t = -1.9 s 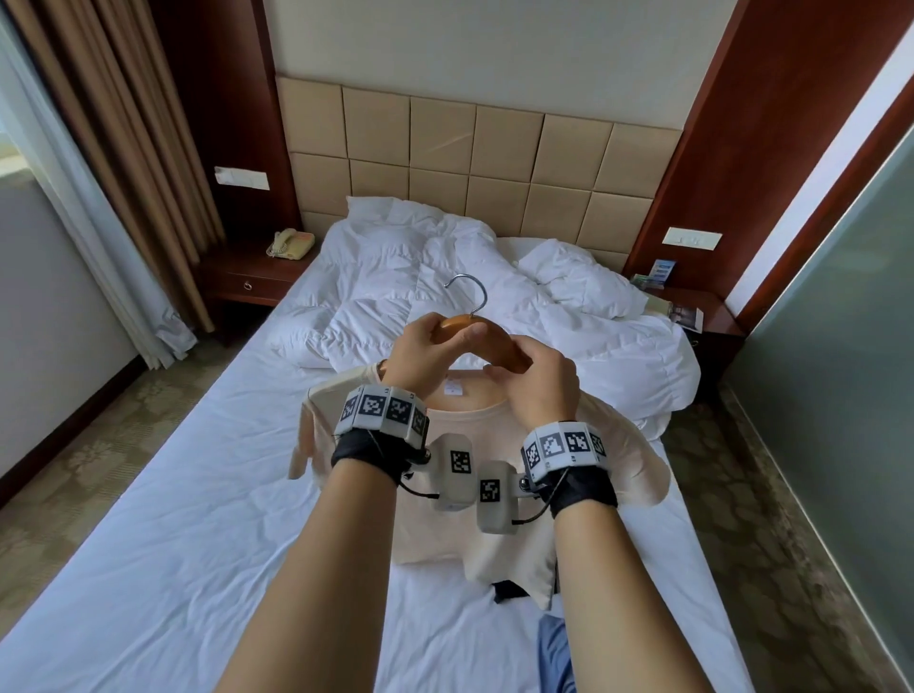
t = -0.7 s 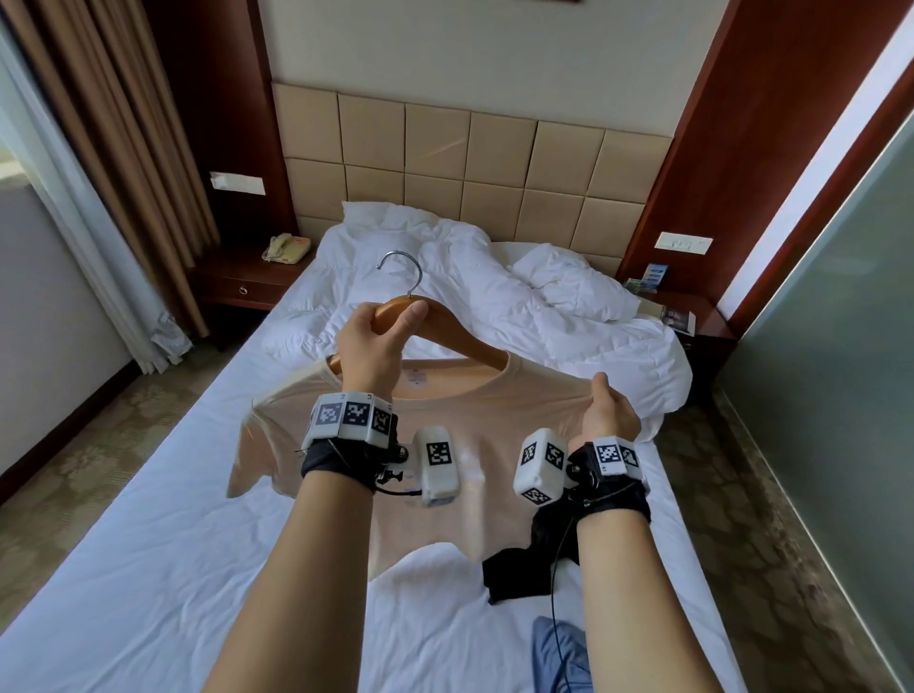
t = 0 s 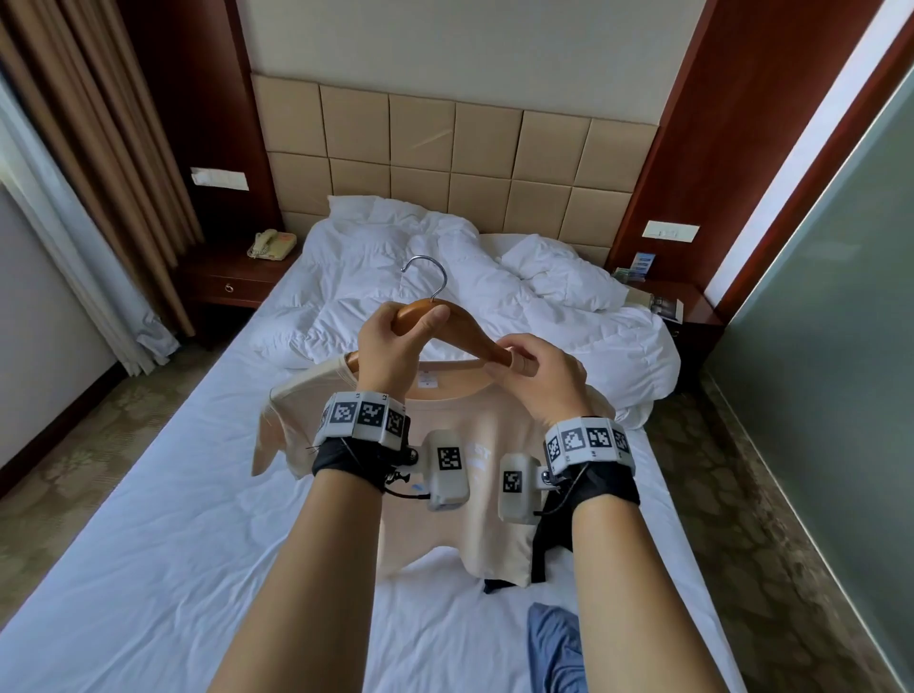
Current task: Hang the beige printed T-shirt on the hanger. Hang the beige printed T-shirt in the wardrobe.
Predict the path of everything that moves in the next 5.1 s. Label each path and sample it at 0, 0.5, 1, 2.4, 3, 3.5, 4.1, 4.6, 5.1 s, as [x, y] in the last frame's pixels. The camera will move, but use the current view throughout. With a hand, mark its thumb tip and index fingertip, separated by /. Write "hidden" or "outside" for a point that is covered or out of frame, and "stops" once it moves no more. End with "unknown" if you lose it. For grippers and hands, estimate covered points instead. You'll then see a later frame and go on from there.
beige printed T-shirt: [457, 460] [464, 465] [486, 469] outside hidden hidden hidden hidden hidden
wooden hanger: [437, 323] [468, 340] [514, 331] hidden hidden hidden hidden hidden hidden
left hand: [445, 306]/[422, 323] [465, 342]/[438, 334] [474, 357]/[455, 357] unknown
right hand: [486, 360]/[494, 345] [513, 378]/[523, 364] [552, 373]/[565, 371] unknown

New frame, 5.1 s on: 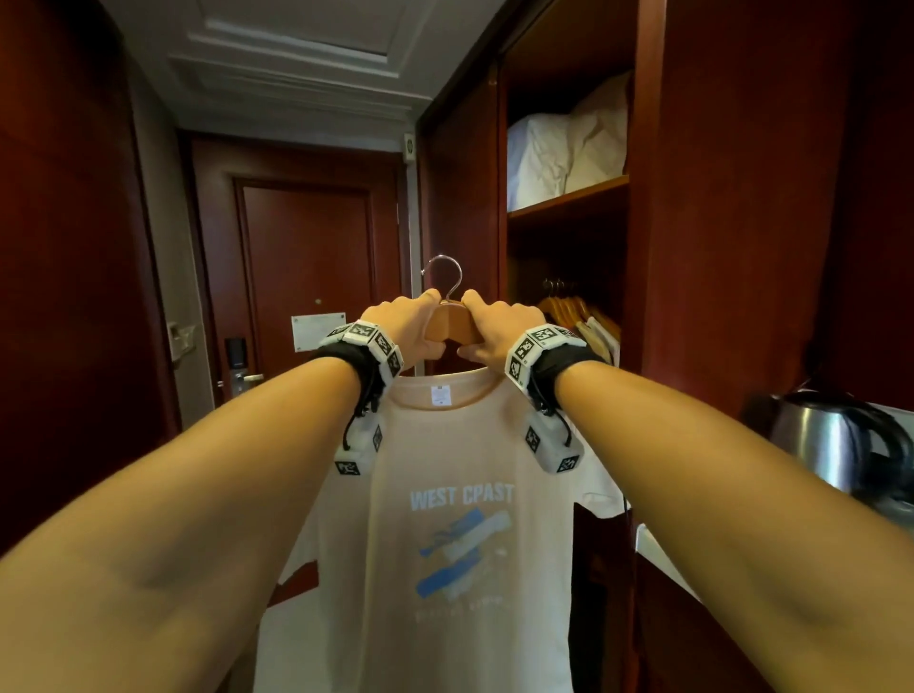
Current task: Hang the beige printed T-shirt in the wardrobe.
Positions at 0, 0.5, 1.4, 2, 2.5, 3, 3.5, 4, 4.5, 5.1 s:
beige printed T-shirt: [454, 532] [484, 399] [510, 351] [567, 362] [599, 361] [596, 358] [580, 349] [571, 338] [566, 326] [559, 322]
wooden hanger: [450, 321] [489, 301] [578, 318] [623, 333] [645, 339] [645, 329] [627, 323] [613, 308] [594, 292] [584, 294]
left hand: [443, 344]/[434, 310] [485, 316]/[478, 294] [550, 316]/[542, 317] [582, 320]/[582, 319] [605, 326]/[608, 320] [612, 335]/[607, 337] [601, 333]/[596, 335] [593, 316]/[594, 314] [574, 295]/[575, 280] [573, 300]/[576, 281]
right hand: [460, 347]/[468, 309] [497, 316]/[501, 287] [586, 326]/[587, 310] [633, 336]/[636, 322] [652, 339]/[656, 329] [655, 334]/[655, 321] [632, 330]/[637, 317] [614, 315]/[625, 304] [598, 297]/[607, 294] [585, 297]/[587, 302]

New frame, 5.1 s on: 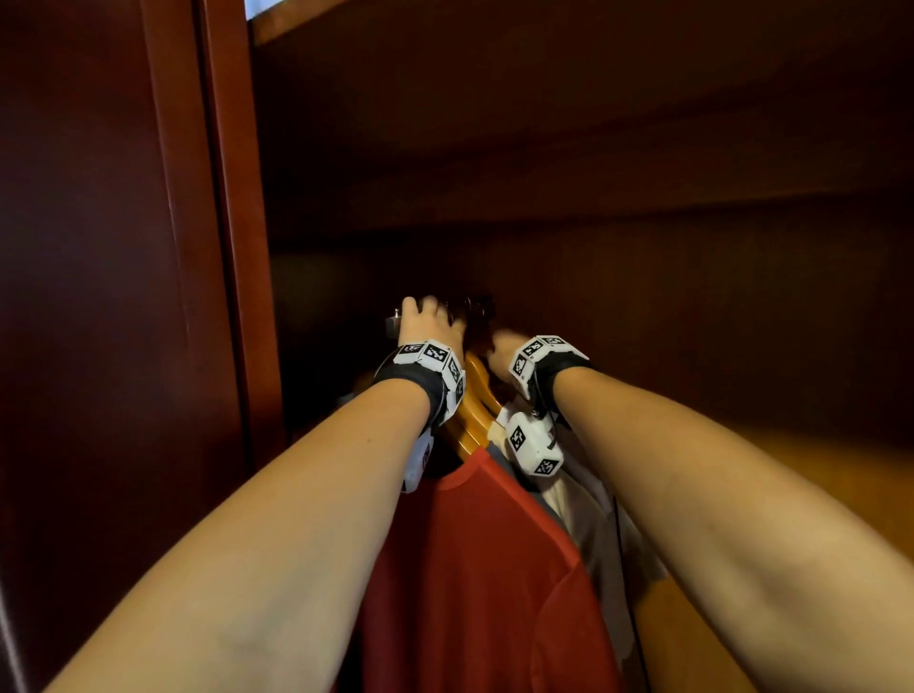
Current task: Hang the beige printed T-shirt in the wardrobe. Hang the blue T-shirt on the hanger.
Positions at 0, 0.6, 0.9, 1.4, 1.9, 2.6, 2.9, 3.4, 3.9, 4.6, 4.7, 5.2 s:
beige printed T-shirt: [597, 543] [589, 543] [602, 582] [602, 582] [602, 582] [602, 582] [602, 582] [602, 582] hidden hidden hidden hidden
wooden hanger: [480, 343] [485, 366] hidden hidden hidden hidden hidden hidden hidden hidden hidden hidden
wooden hanger: hidden hidden hidden [538, 417] [524, 399] [524, 382] [517, 347] [573, 333] [714, 348] [864, 494] [869, 593] hidden
left hand: [461, 360]/[457, 312] [459, 365]/[456, 316] [510, 412]/[517, 381] [509, 452]/[503, 427] [529, 460]/[516, 407] [518, 429]/[502, 414] [526, 414]/[516, 386] [569, 361]/[539, 342] [692, 312]/[618, 297] outside/[825, 439] outside/[833, 515] unknown
right hand: [485, 350]/[489, 362] [500, 387]/[500, 362] [545, 407]/[525, 412] [589, 436]/[563, 434] [543, 450]/[553, 440] [545, 406]/[558, 402] [563, 388]/[582, 392] [656, 384]/[672, 373] [879, 432]/[906, 423] outside outside unknown

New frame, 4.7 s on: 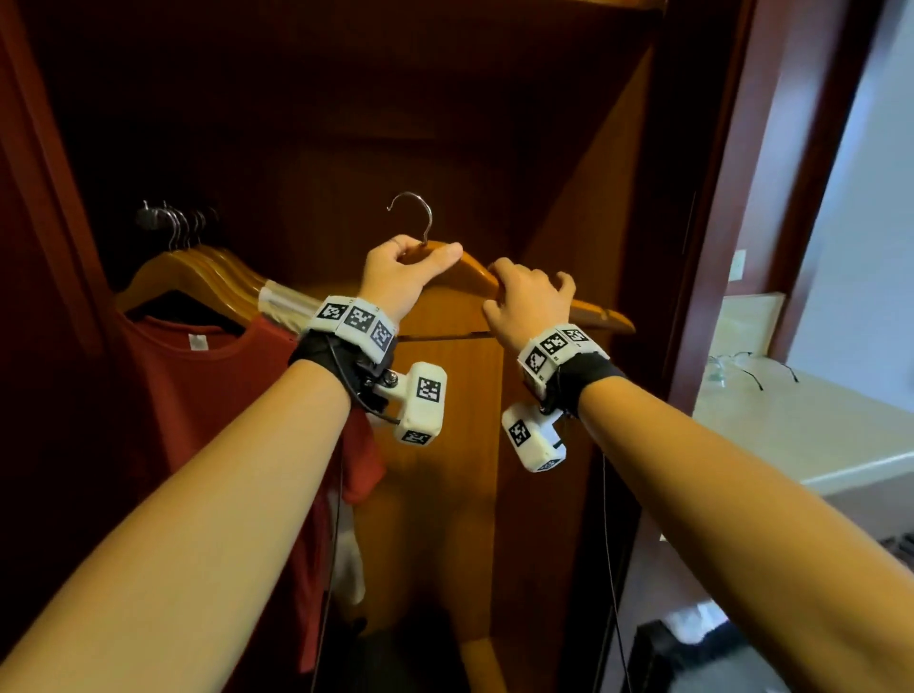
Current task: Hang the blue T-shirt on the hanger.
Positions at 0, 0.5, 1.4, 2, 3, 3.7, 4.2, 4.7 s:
wooden hanger: [450, 274] [589, 406] outside outside outside outside outside hidden
left hand: [456, 242]/[439, 254] [546, 393]/[548, 388] outside outside outside outside outside unknown
right hand: [490, 294]/[488, 275] [638, 441]/[635, 437] outside outside outside outside outside unknown

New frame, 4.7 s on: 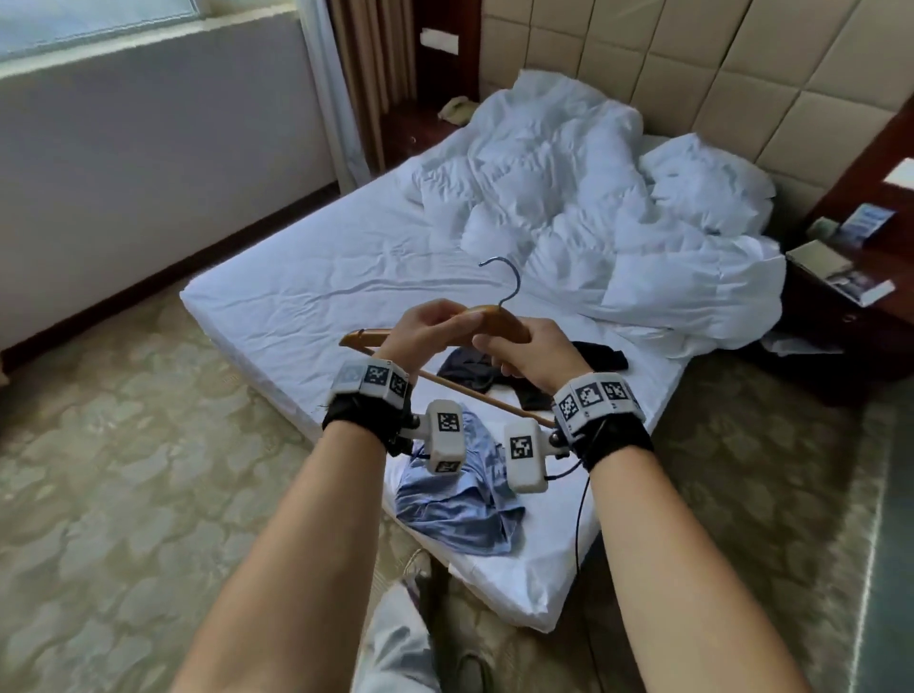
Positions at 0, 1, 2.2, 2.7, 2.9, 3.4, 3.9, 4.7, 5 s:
wooden hanger: [488, 329] [506, 392] [490, 403] [505, 341] [504, 351] [507, 385] [509, 401] [500, 391] [494, 356]
blue T-shirt: [464, 493] [464, 493] [464, 470] [475, 369] [468, 371] [463, 414] [463, 414] [465, 402] [467, 386]
left hand: [476, 320]/[473, 321] [439, 405]/[440, 408] [467, 409]/[459, 417] [487, 337]/[485, 343] [487, 358]/[479, 368] [447, 395]/[448, 401] [487, 422]/[469, 429] [450, 387]/[450, 388] [463, 363]/[461, 374]
right hand: [472, 343]/[484, 348] [506, 397]/[513, 409] [485, 413]/[491, 415] [499, 364]/[500, 356] [500, 367]/[502, 361] [499, 401]/[504, 397] [500, 411]/[506, 411] [487, 410]/[492, 407] [474, 371]/[487, 370]

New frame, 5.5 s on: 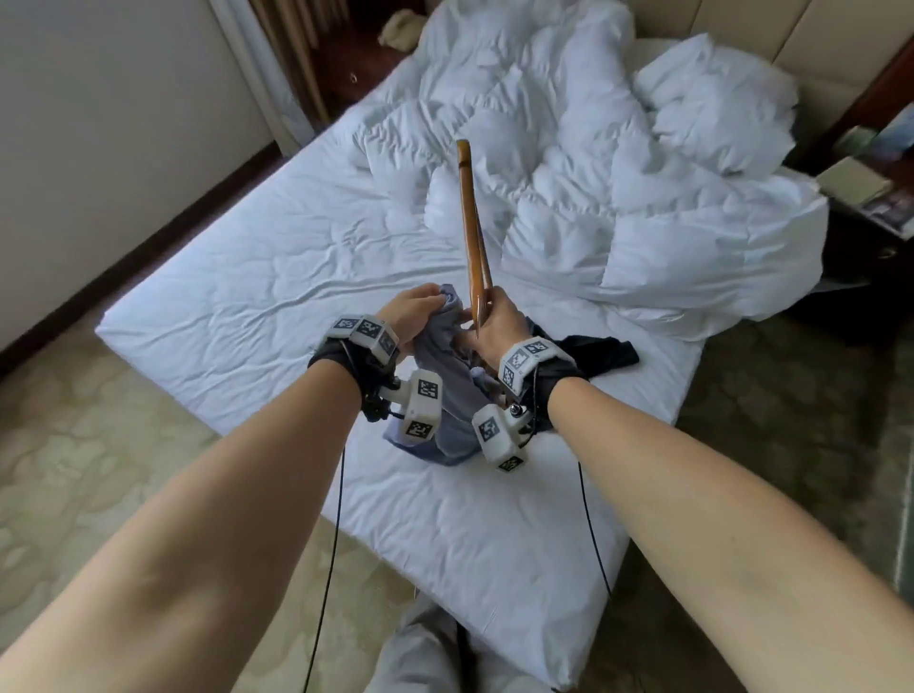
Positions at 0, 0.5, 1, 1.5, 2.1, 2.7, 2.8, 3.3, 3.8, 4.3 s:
wooden hanger: [477, 279] [459, 18] outside outside outside outside outside outside [587, 113] [577, 251]
blue T-shirt: [446, 386] [444, 306] [347, 173] [299, 93] [327, 164] [329, 154] [324, 134] [356, 162] [417, 293] [446, 346]
left hand: [444, 305]/[451, 311] [420, 66]/[438, 65] outside outside outside outside outside outside [328, 129]/[326, 144] [373, 208]/[377, 220]
right hand: [452, 327]/[472, 308] [441, 148]/[460, 102] outside outside outside outside outside outside [529, 176]/[553, 150] [549, 303]/[554, 273]

